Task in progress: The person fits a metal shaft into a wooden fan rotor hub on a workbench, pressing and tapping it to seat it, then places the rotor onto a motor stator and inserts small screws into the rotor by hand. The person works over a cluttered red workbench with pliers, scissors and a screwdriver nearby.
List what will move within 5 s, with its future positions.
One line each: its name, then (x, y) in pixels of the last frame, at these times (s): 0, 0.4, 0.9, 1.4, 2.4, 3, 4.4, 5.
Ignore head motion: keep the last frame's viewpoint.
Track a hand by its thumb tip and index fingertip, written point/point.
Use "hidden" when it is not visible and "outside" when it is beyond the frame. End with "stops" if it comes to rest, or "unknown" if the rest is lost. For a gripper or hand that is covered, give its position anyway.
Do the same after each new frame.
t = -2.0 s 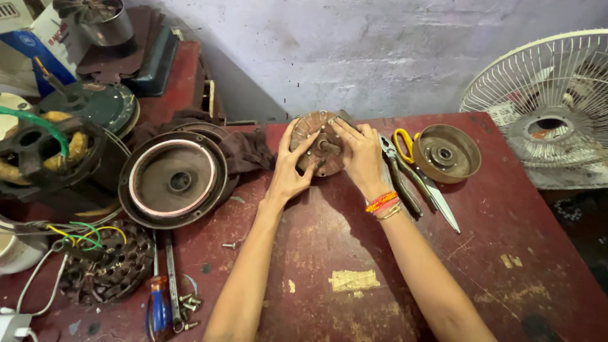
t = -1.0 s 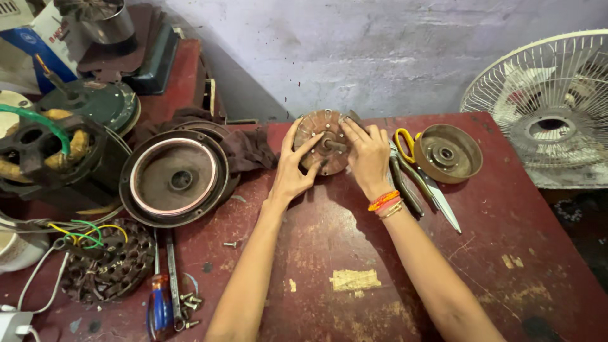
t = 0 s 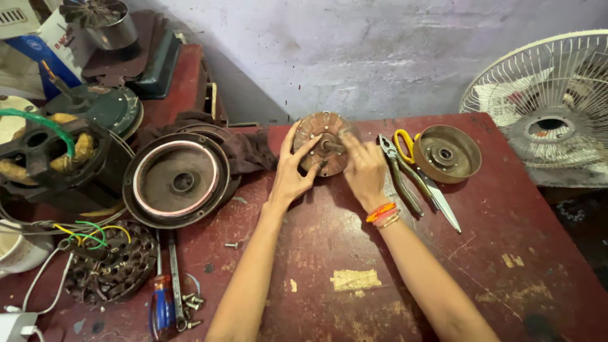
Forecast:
small piece of grey sandpaper: (348, 130) (352, 133) (346, 140) (346, 140) (333, 153) (329, 155) (317, 154) (336, 154)
left hand: (317, 166)/(319, 137) (317, 166)/(319, 137) (318, 166)/(319, 136) (318, 165)/(318, 136) (318, 163)/(303, 122) stops
right hand: (354, 155)/(343, 134) (356, 150)/(351, 138) (350, 151)/(349, 144) (351, 155)/(348, 145) (342, 169)/(330, 154) (329, 171)/(321, 160) (319, 169)/(313, 157) (345, 165)/(335, 155)

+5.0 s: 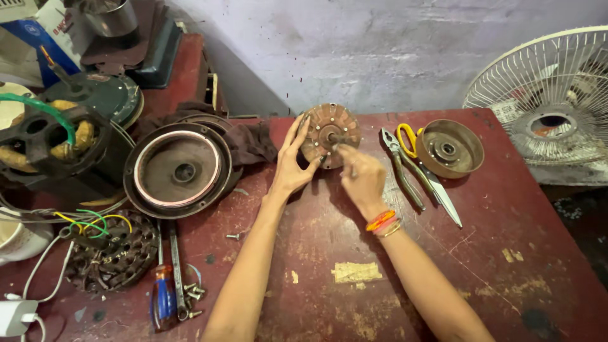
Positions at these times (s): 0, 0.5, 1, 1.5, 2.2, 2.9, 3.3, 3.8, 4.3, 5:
small piece of grey sandpaper: (337, 148) (336, 148) (336, 148) (347, 141) (342, 143) (339, 143) (344, 142) (342, 144) (351, 139) (356, 132)
left hand: (319, 160)/(309, 117) (318, 159)/(308, 117) (318, 158)/(306, 115) (314, 155)/(297, 114) (314, 156)/(299, 115) (308, 160)/(312, 123) stops
right hand: (346, 159)/(336, 149) (352, 162)/(341, 152) (350, 161)/(339, 150) (356, 157)/(348, 144) (353, 162)/(342, 147) (348, 161)/(340, 147) (353, 157)/(347, 145) (352, 157)/(346, 147) (354, 155)/(348, 145) (360, 153)/(352, 133)

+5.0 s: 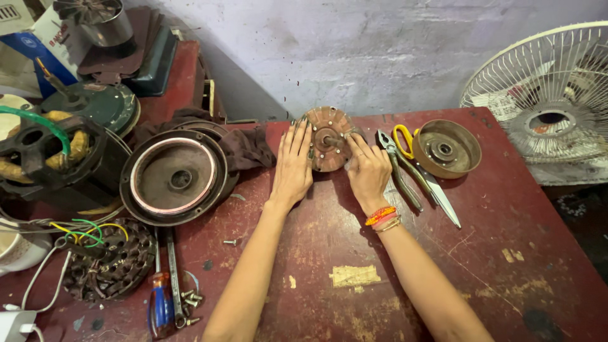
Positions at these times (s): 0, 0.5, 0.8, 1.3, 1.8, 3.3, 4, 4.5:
small piece of grey sandpaper: (353, 134) (356, 129) (355, 129) (346, 143) (337, 149) (340, 147) (333, 150) (332, 152)
right hand: (358, 154)/(350, 135) (356, 157)/(349, 133) (355, 159)/(348, 136) (349, 161)/(344, 147) (345, 164)/(338, 153) (349, 167)/(342, 147) (347, 172)/(335, 153) (341, 168)/(331, 156)

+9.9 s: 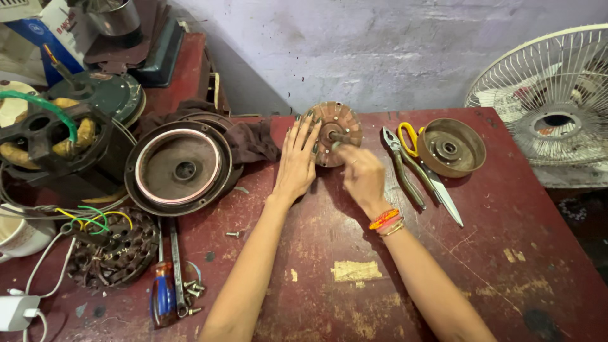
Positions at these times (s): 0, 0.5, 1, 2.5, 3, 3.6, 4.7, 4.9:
left hand: (309, 154)/(317, 121) (310, 156)/(317, 122) (309, 155)/(318, 122) (310, 154)/(297, 114) (317, 149)/(304, 124) (324, 148)/(320, 148) (342, 162)/(323, 123) (337, 164)/(326, 126)

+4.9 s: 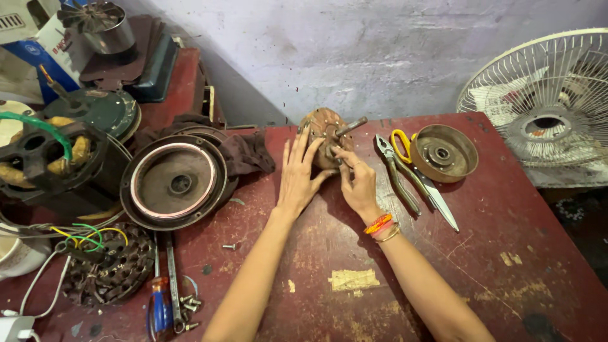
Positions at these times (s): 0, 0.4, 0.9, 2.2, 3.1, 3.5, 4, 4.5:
small piece of grey sandpaper: (333, 149) (341, 147) (346, 143) (341, 145) (353, 124) (344, 132) (347, 129) (343, 132)
left hand: (333, 172)/(321, 135) (324, 170)/(319, 134) (324, 169)/(320, 133) (325, 171)/(310, 132) (330, 164)/(323, 155) (329, 162)/(324, 152) stops
right hand: (344, 163)/(337, 152) (348, 160)/(344, 150) (353, 160)/(348, 147) (345, 161)/(339, 146) (360, 142)/(351, 128) (351, 145)/(340, 136) (349, 138)/(340, 129) (348, 142)/(339, 136)

